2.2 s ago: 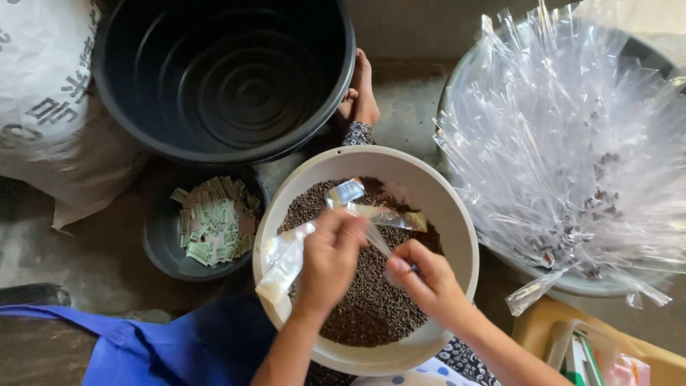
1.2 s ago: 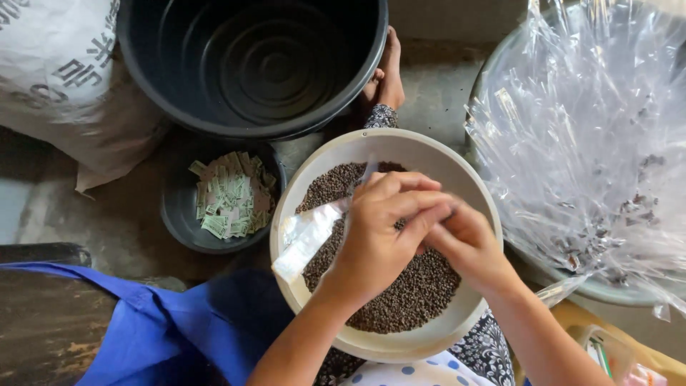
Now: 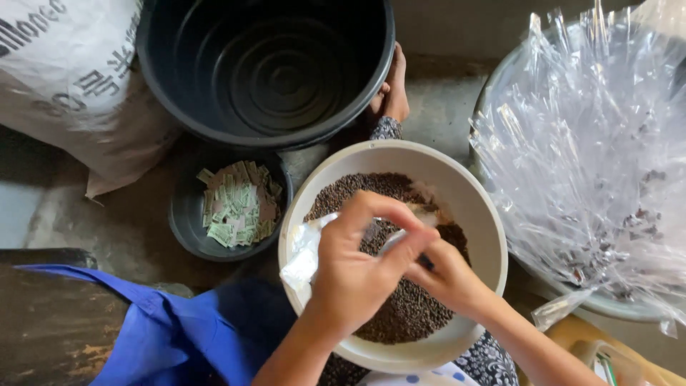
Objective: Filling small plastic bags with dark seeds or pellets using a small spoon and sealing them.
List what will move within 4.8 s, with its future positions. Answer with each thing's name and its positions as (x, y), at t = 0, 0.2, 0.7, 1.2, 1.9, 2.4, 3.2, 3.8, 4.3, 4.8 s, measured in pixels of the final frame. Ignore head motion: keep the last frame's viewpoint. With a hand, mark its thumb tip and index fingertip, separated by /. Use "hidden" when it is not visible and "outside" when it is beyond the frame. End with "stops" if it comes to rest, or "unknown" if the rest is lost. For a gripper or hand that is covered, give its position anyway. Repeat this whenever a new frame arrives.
small blue spoon: hidden hidden hidden (464, 234) (560, 226) (450, 231) (452, 238) (439, 272) (428, 301) (443, 267)
small clear plastic bag: (394, 240) (447, 236) (421, 230) (429, 247) hidden hidden hidden hidden hidden hidden
small clear plastic bag: hidden hidden hidden hidden hidden (369, 225) (425, 279) (398, 242) (396, 266) (424, 247)
left hand: (431, 239)/(413, 230) (427, 263)/(431, 276) (401, 250)/(416, 246) (420, 266)/(413, 258) (427, 175)/(427, 157) (446, 211)/(446, 211) (439, 287)/(421, 269) (443, 238)/(427, 210) (392, 221)/(399, 204) (430, 262)/(435, 239)
right hand: (403, 270)/(398, 254) (483, 219)/(479, 213) (422, 240)/(414, 217) (448, 245)/(434, 238) (540, 219)/(543, 218) (457, 222)/(446, 195) (465, 216)/(453, 230) (417, 265)/(409, 245) (405, 305)/(397, 300) (431, 234)/(422, 216)

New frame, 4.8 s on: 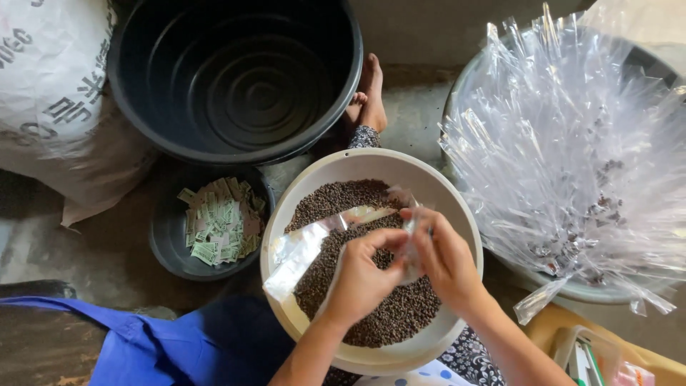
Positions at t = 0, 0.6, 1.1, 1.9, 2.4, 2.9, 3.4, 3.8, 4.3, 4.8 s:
small blue spoon: (429, 268) (443, 234) (418, 280) hidden hidden hidden (489, 237) (456, 245) (461, 233) (468, 215)
long stack of clear plastic bags: (343, 220) (343, 220) (343, 220) (393, 225) (374, 268) (365, 243) (349, 240) stops
folded whitish stack of plastic bags: (290, 268) (290, 268) (290, 268) (329, 240) (363, 203) stops
small clear plastic bag: (411, 249) (413, 247) (362, 232) hidden hidden hidden hidden hidden hidden hidden
small clear plastic bag: hidden hidden hidden hidden hidden hidden hidden (416, 233) (346, 275) (406, 280)
left hand: (416, 263)/(420, 240) (408, 261)/(406, 247) (321, 193)/(335, 202) (393, 262)/(400, 266) (345, 280)/(350, 266) (347, 256)/(345, 239) (425, 247)/(432, 244) (415, 232)/(412, 231) (390, 284)/(336, 264) (420, 260)/(400, 239)
right hand: (417, 236)/(407, 219) (426, 245)/(417, 242) (399, 277)/(401, 287) (426, 264)/(413, 233) (438, 272)/(444, 264) (458, 211)/(457, 197) (499, 232)/(486, 231) (465, 237)/(457, 209) (397, 269)/(385, 265) (474, 212)/(459, 212)

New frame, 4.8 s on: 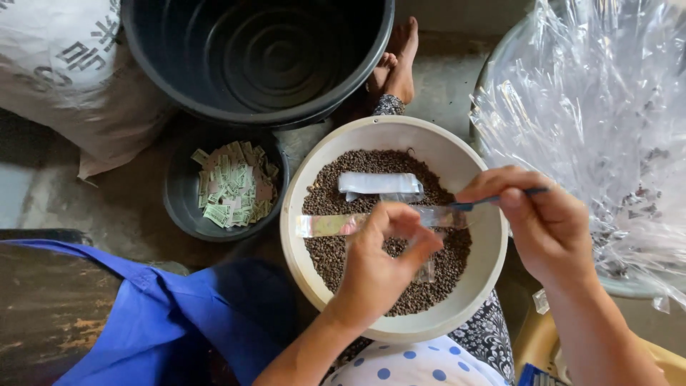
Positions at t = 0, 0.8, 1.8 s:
small blue spoon: (495, 198) (445, 277) (462, 234)
small clear plastic bag: (423, 263) (416, 248) (426, 225)
left hand: (440, 243)/(420, 220) (398, 198)/(406, 192) (446, 247)/(439, 241)
right hand: (503, 195)/(486, 194) (449, 277)/(414, 255) (440, 234)/(436, 208)

